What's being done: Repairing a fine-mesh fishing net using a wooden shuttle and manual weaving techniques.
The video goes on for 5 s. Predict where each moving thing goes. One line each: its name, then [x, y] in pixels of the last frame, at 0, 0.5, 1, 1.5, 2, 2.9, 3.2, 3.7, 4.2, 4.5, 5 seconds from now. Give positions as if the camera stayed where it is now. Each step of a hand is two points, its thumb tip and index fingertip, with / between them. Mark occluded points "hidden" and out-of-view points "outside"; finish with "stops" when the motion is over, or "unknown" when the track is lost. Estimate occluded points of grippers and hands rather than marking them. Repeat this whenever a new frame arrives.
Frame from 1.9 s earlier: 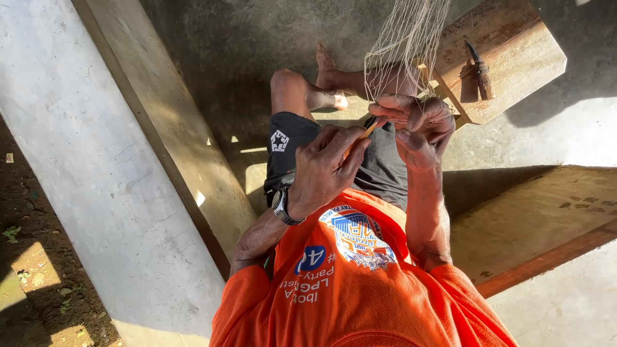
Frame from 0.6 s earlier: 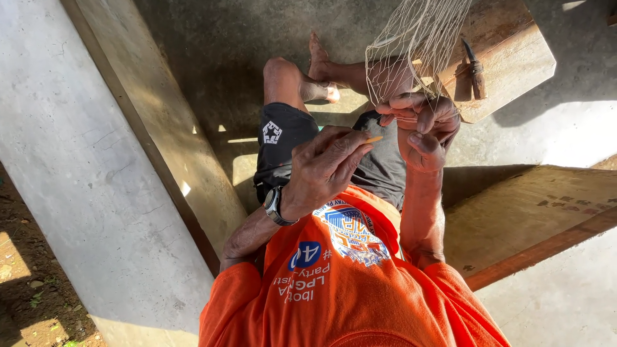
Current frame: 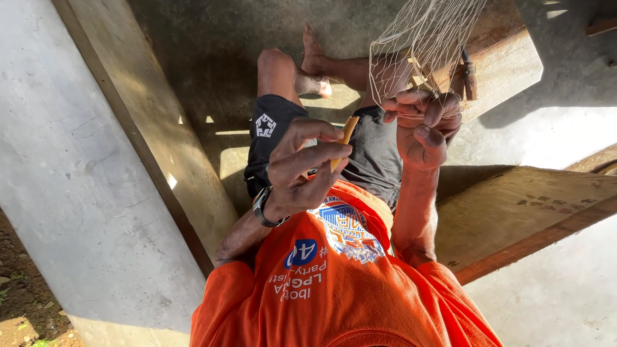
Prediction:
wooden netting shuttle: [343, 143] [293, 165] [347, 144] [372, 194] [376, 230] [366, 83] [397, 102] [352, 153] [358, 191] [352, 166] [340, 121]
white fine-mesh fishing net: [420, 50] [418, 48] [408, 56] [413, 58] [426, 55] [453, 54] [427, 45] [442, 18] [453, 26] [437, 60] [419, 54]
left hand: [341, 158]/[348, 150] [293, 174]/[297, 150] [360, 150]/[379, 145] [382, 195]/[394, 205] [394, 239]/[409, 215] [400, 91]/[413, 99] [416, 136]/[435, 120] [358, 161]/[378, 140] [366, 187]/[381, 184] [368, 192]/[390, 185] [357, 101]/[372, 97]
right hand: [418, 130]/[431, 121] [414, 124]/[424, 120] [414, 118]/[421, 114] [388, 117]/[412, 119] [399, 114]/[424, 121] [435, 128]/[442, 134] [411, 121]/[425, 121] [420, 99]/[427, 107] [432, 107]/[440, 114] [464, 123]/[446, 115] [432, 120]/[431, 108]

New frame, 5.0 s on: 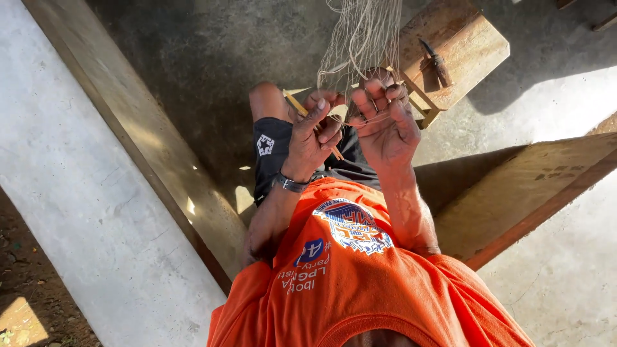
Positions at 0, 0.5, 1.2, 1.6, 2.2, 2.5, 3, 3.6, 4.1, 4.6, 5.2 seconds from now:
wooden netting shuttle: [313, 124] [297, 140] [290, 136] [281, 141] [281, 140] [281, 138] [309, 161] [349, 178] [342, 78] [364, 98] [446, 252]
white fine-mesh fishing net: [364, 53] [350, 69] [346, 64] [336, 71] [336, 70] [338, 68] [377, 63] [389, 53] [375, 44] [357, 38] [379, 56]
left hand: [323, 104]/[336, 98] [310, 122]/[314, 121] [303, 118]/[305, 114] [292, 122]/[296, 119] [292, 123]/[296, 119] [296, 123]/[299, 119] [341, 159]/[346, 151] [386, 181]/[394, 148] [380, 80]/[375, 86] [387, 107]/[384, 107] [451, 258]/[471, 270]
right hand: [394, 105]/[390, 95] [393, 101]/[393, 90] [382, 112]/[388, 101] [383, 116]/[378, 94] [375, 121]/[378, 93] [369, 121]/[381, 93] [373, 119]/[394, 96] [387, 125]/[410, 104] [367, 139]/[393, 116] [354, 138]/[375, 115] [374, 122]/[395, 102]

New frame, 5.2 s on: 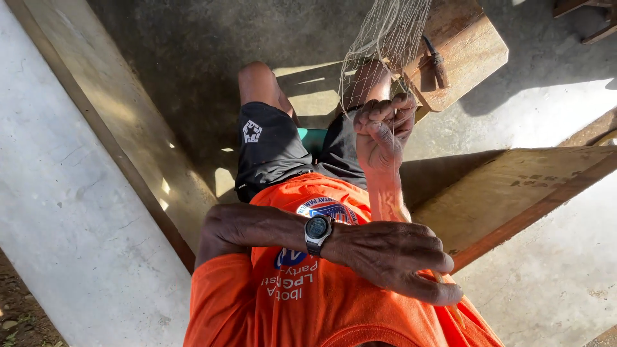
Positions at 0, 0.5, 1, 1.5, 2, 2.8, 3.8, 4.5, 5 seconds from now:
wooden netting shuttle: [434, 271] [434, 265] [374, 285] [325, 269] [315, 117] [325, 99] [347, 251] [371, 230] [389, 235]
white fine-mesh fishing net: [384, 53] [391, 51] [397, 44] [393, 38] [372, 48] [364, 47] [368, 52] [388, 63] [391, 55]
left hand: [438, 277]/[457, 292] [433, 280]/[458, 285] [372, 274]/[392, 286] [321, 346]/outside [315, 118]/[335, 110] [351, 112]/[360, 110] [347, 269]/[360, 272] [368, 232]/[383, 234] [387, 239]/[397, 244]
right hand: [371, 124]/[395, 106] [402, 123]/[404, 108] [408, 104]/[406, 103] [401, 104]/[399, 104] [384, 107]/[380, 107] [380, 125]/[371, 123] [382, 99]/[376, 99] [423, 114]/[403, 107] [386, 123]/[401, 115]

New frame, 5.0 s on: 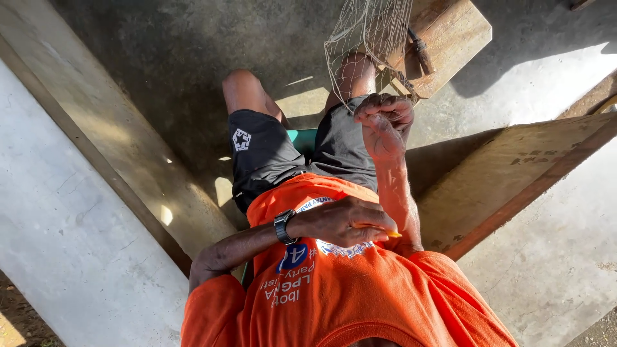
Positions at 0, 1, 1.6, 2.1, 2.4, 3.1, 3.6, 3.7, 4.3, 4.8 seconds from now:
wooden netting shuttle: [384, 229] [322, 99] [349, 111] [342, 134] [338, 146] [333, 166] [336, 92] [336, 91] [349, 108] [345, 173]
white fine-mesh fishing net: [368, 48] [366, 50] [351, 47] [352, 44] [362, 47] [392, 42] [396, 47] [392, 47] [342, 38] [350, 49]
left hand: [382, 233]/[393, 237] [344, 111]/[371, 102] [379, 138]/[397, 125] [287, 251]/[275, 241] [338, 245]/[357, 243] [357, 170]/[374, 157] [387, 97]/[387, 95] [382, 98]/[384, 93] [372, 132]/[388, 126] [350, 204]/[365, 209]
right hand: [372, 117]/[386, 107] [391, 120]/[378, 125] [377, 112]/[361, 68] [373, 86]/[364, 89] [384, 94]/[376, 96] [413, 110]/[407, 106] [413, 121]/[404, 121] [408, 122]/[400, 121] [379, 114]/[362, 122] [371, 109]/[358, 109]

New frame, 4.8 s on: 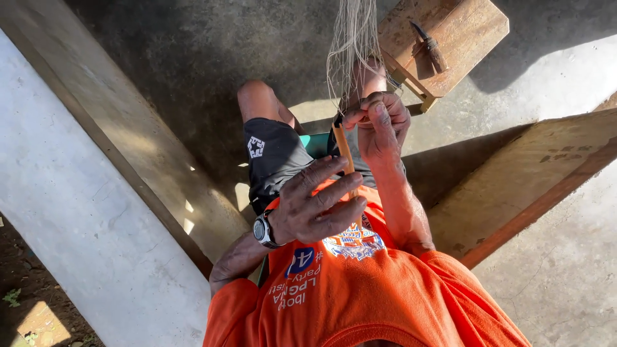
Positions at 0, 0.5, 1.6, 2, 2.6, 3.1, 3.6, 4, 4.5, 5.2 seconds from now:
wooden netting shuttle: [349, 172] [295, 248] [345, 127] [395, 238] [425, 263] [485, 298] [439, 263] [345, 110] [344, 137] [327, 136]
white fine-mesh fishing net: [355, 50] [369, 44] [335, 61] [370, 51] [381, 47] [373, 48] [392, 50] [382, 47] [374, 53] [367, 61]
left hand: [354, 202]/[369, 207] [296, 244]/[307, 240] [364, 137]/[372, 127] [400, 262]/[407, 259] [421, 274]/[438, 273] [471, 303]/[497, 306] [443, 273]/[460, 273] [366, 111]/[377, 104] [377, 105]/[379, 134] [351, 114]/[362, 116]
right hand: [379, 108]/[366, 108] [401, 97]/[392, 99] [382, 116]/[370, 116] [399, 111]/[393, 104] [404, 118]/[405, 112] [395, 129]/[403, 117] [423, 123]/[415, 121] [421, 127]/[410, 123] [410, 133]/[400, 131] [407, 131]/[397, 131]

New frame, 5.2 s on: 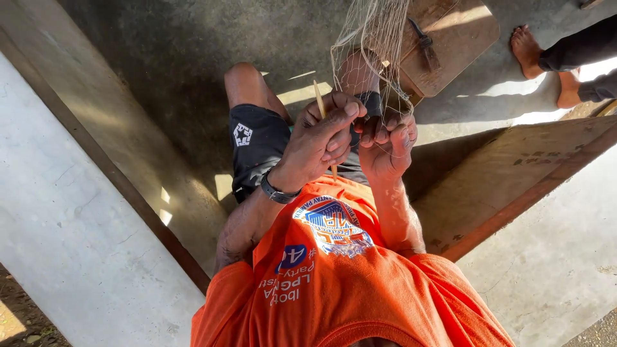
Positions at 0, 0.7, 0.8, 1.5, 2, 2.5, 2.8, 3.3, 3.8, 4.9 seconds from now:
wooden netting shuttle: [326, 129] [333, 128] [339, 126] [358, 127] [349, 188] [322, 143] [353, 172] [311, 227] hidden [368, 236]
white fine-mesh fishing net: [371, 53] [367, 51] [364, 50] [351, 55] [363, 65] [371, 60] [370, 60] [373, 63] [375, 60] [390, 57]
left hand: [352, 108]/[364, 111] [353, 124]/[364, 115] [357, 121]/[366, 111] [376, 133]/[377, 103] [374, 217]/[380, 225] [361, 147]/[376, 138] [366, 173]/[387, 170] [318, 250]/[323, 260] [345, 196]/[354, 187] [365, 242]/[408, 233]
right hand: [404, 129]/[393, 129] [397, 132]/[386, 131] [396, 132]/[386, 131] [376, 133]/[368, 135] [377, 135]/[371, 131] [369, 129]/[366, 134] [370, 127]/[365, 133] [393, 131]/[386, 132] [406, 128]/[403, 127] [396, 146]/[408, 136]

